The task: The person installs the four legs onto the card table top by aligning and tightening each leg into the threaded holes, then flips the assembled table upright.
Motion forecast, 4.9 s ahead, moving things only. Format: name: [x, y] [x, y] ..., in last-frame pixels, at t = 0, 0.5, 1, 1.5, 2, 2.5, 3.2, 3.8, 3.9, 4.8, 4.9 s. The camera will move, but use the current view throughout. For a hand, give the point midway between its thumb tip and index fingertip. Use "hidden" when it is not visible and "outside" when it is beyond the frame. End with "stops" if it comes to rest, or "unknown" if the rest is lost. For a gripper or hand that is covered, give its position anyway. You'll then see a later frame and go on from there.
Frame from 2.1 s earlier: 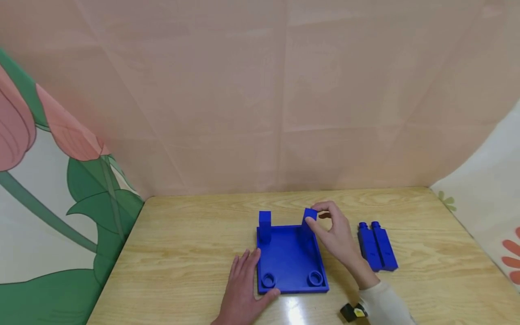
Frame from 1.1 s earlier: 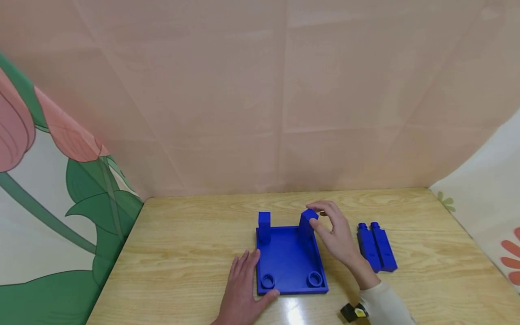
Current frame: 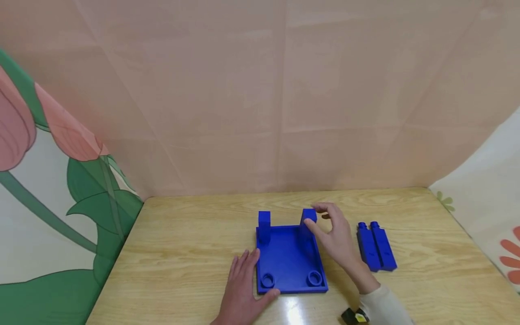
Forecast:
right hand: [320, 213] [346, 224] [377, 247] [385, 254] [382, 254] [381, 254] [376, 257] [375, 257] [378, 257] [399, 256] [402, 256]

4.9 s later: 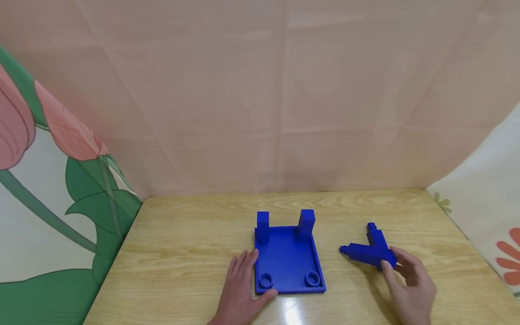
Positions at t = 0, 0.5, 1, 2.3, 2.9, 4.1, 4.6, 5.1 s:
blue square table leg: [368, 255] [369, 258] [363, 267] [274, 264] [268, 268] [265, 270] stops
right hand: [399, 257] [401, 256] [385, 257] [287, 248] [275, 262] [271, 263] [278, 261] [272, 264]

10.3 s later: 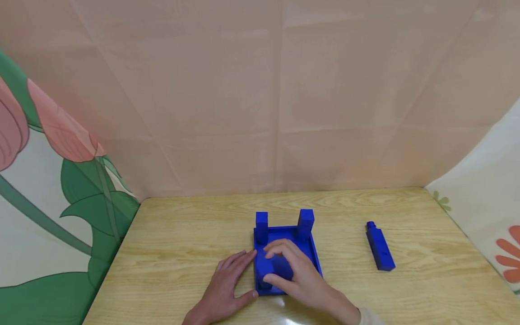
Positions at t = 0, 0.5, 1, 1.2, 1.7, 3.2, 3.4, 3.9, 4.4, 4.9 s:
right hand: [275, 268] [274, 263] [273, 266] [272, 267] [272, 267] [306, 259] [330, 259] [381, 260] [399, 257] [396, 258]

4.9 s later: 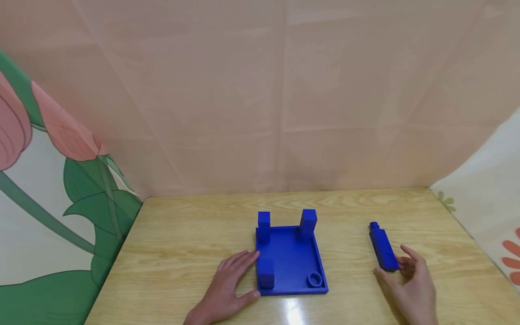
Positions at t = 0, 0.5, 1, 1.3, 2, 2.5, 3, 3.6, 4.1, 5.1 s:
blue square table leg: [383, 247] [384, 248] [387, 248] [388, 251] [387, 259] [369, 263] [340, 266] [324, 270] stops
right hand: [400, 259] [403, 259] [416, 258] [418, 259] [419, 261] [397, 258] [363, 257] [342, 260] [335, 261] [334, 262]

